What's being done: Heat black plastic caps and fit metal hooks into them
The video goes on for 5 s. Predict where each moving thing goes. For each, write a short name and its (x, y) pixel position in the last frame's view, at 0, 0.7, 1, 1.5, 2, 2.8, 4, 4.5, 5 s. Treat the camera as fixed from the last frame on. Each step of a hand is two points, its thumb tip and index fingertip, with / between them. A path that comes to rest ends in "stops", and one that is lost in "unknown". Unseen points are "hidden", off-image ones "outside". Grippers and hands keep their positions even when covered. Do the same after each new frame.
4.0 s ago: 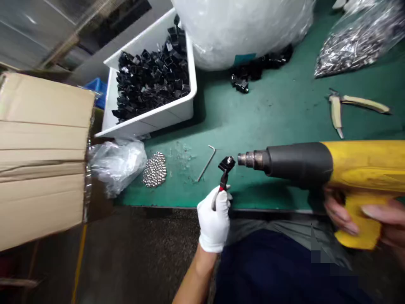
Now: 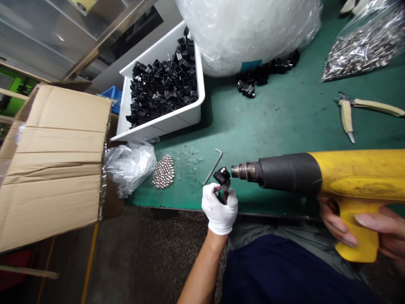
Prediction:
yellow and black heat gun: (329, 175) (331, 174) (332, 173) (330, 173) (332, 173) (332, 173) outside outside outside
red and black handled pliers: (222, 193) (223, 192) (224, 192) (223, 192) (223, 192) (223, 192) (217, 183) (206, 189) (221, 198)
black plastic cap: (221, 176) (224, 175) (224, 175) (224, 175) (224, 175) (225, 175) (214, 169) (200, 171) (221, 170)
small shiny metal insert: (224, 171) (225, 170) (226, 170) (226, 170) (226, 170) (226, 170) (214, 166) (199, 166) (220, 165)
left hand: (229, 190)/(218, 188) (230, 190)/(219, 187) (230, 189)/(219, 187) (230, 190)/(219, 187) (230, 190)/(219, 187) (230, 190)/(220, 188) (225, 193)/(223, 182) (207, 195)/(218, 187) (211, 198)/(243, 208)
right hand: (357, 215)/(325, 205) (358, 213)/(325, 199) (356, 212)/(323, 198) (356, 213)/(324, 198) (356, 212)/(322, 200) (357, 213)/(323, 201) outside unknown

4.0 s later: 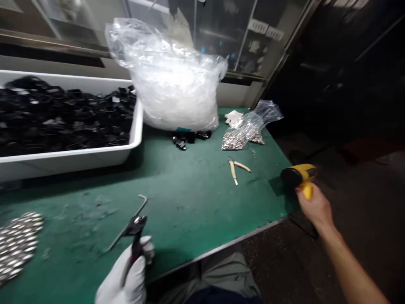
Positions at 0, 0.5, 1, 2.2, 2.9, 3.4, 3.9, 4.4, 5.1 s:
yellow and black heat gun: (301, 176) (298, 178) (293, 182) stops
red and black handled pliers: (136, 245) (117, 258) (141, 261) (210, 229) (213, 238) (211, 239) (211, 239) (208, 239) (215, 244)
black plastic cap: (136, 225) (115, 230) (147, 222) (210, 208) (207, 220) (201, 226) (188, 230) (185, 231) (196, 236)
L-shaped metal hex key: (128, 224) (128, 224) (128, 224) (139, 213) (174, 232) (174, 240) (174, 240) (172, 242) (184, 245)
small shiny metal insert: (137, 220) (115, 224) (147, 216) (207, 204) (202, 218) (196, 226) hidden hidden (192, 236)
left hand: (146, 255)/(145, 242) (117, 267)/(138, 249) (125, 268)/(168, 264) (132, 229)/(130, 217) (166, 251)/(174, 253) (165, 258)/(173, 261) (170, 253)/(176, 258) (170, 253)/(175, 258) (177, 258)/(184, 256)

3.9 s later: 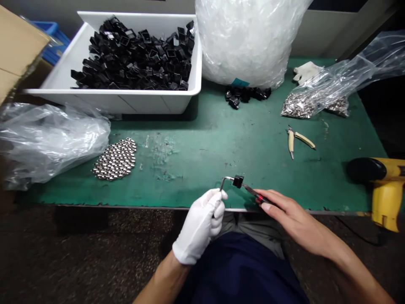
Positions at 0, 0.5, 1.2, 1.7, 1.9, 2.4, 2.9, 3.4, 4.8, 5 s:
red and black handled pliers: (258, 196) (259, 195) (262, 201) (269, 205) (270, 206) (267, 207) (266, 212) (262, 218) (259, 216) (258, 216)
black plastic cap: (238, 181) (234, 181) (243, 188) (250, 191) (250, 191) (247, 193) (248, 193) stops
L-shaped metal hex key: (222, 185) (223, 185) (231, 191) (234, 194) (233, 195) (229, 195) (232, 198) (236, 201) stops
small shiny metal insert: hidden hidden (240, 187) (246, 190) (246, 190) (243, 192) (244, 192) stops
left hand: (222, 193)/(225, 198) (221, 193)/(223, 198) (227, 199)/(231, 199) (232, 199)/(238, 203) (231, 200)/(237, 205) (228, 201)/(233, 209) (230, 207)/(234, 218) (232, 214)/(240, 219) stops
right hand: (263, 205)/(252, 191) (265, 201)/(251, 189) (268, 210)/(255, 203) (274, 213)/(262, 206) (275, 215)/(262, 204) (272, 213)/(260, 212) (271, 217)/(257, 219) (266, 225)/(253, 230) (263, 224)/(250, 227) (263, 224)/(249, 226)

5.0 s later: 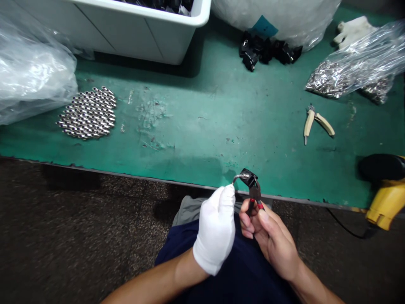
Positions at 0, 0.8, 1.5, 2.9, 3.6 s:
red and black handled pliers: (256, 201) (259, 200) (271, 196) (267, 198) (274, 205)
black plastic cap: (249, 177) (251, 175) (253, 179) (244, 187) (250, 192)
L-shaped metal hex key: (234, 181) (236, 179) (239, 175) (240, 177) (242, 179)
small shiny metal insert: (245, 176) (247, 174) (249, 177) (244, 184) (249, 189)
left hand: (227, 194)/(234, 203) (231, 193)/(239, 200) (237, 180)/(240, 192) (240, 180)/(221, 188) (233, 188)/(227, 190)
right hand: (260, 211)/(244, 211) (264, 208)/(247, 207) (273, 206)/(270, 212) (270, 206)/(268, 204) (278, 216)/(266, 204)

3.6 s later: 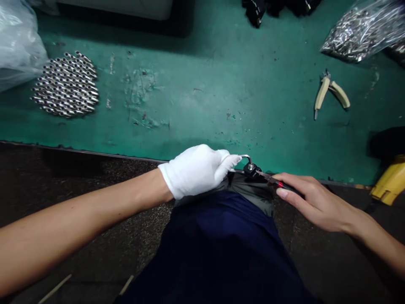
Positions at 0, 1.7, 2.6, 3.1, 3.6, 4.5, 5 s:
red and black handled pliers: (276, 182) (263, 173) (279, 178) (279, 176) (275, 177) (276, 176) (274, 147)
black plastic cap: (251, 171) (259, 149) (257, 165) (254, 161) (251, 160) (260, 151) (261, 123)
L-shaped metal hex key: (242, 156) (240, 150) (245, 151) (239, 152) (237, 155) (233, 142) (220, 140)
small shiny metal insert: (251, 167) (255, 147) (252, 163) (250, 156) (246, 155) (240, 141) (240, 141)
left hand: (234, 166)/(227, 168) (237, 156)/(239, 183) (242, 151)/(216, 167) (241, 152)/(217, 173) (235, 154)/(220, 181) (231, 148)/(225, 176) (207, 149)/(215, 153)
right hand: (279, 193)/(267, 182) (266, 181)/(250, 179) (283, 188)/(273, 179) (280, 187)/(271, 185) (277, 188)/(270, 187) (273, 184)/(268, 172) (272, 162)/(265, 152)

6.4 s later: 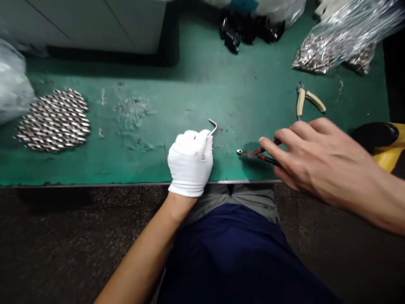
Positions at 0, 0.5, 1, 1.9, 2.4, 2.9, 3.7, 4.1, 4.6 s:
red and black handled pliers: (261, 155) (261, 157) (257, 157) (259, 158) (259, 159) (259, 157) (258, 157) (259, 156) (249, 149)
L-shaped metal hex key: (213, 131) (212, 132) (211, 132) (211, 133) (212, 134) (212, 133) (212, 133) (211, 133) (200, 141)
small shiny metal insert: (239, 152) (237, 153) (234, 153) (236, 153) (237, 153) (237, 152) (237, 153) (237, 149) (237, 118)
left hand: (211, 141)/(207, 136) (212, 142)/(207, 138) (211, 142)/(207, 140) (211, 142)/(208, 139) (211, 142)/(207, 139) (211, 142)/(207, 139) (210, 142)/(207, 139) (211, 142)/(206, 135) (245, 178)/(235, 148)
right hand: (274, 168)/(269, 149) (267, 173)/(269, 153) (262, 172)/(269, 157) (267, 169)/(272, 158) (266, 170)/(272, 159) (268, 169)/(271, 157) (267, 167)/(273, 158) (266, 166)/(267, 158) (259, 154)/(239, 152)

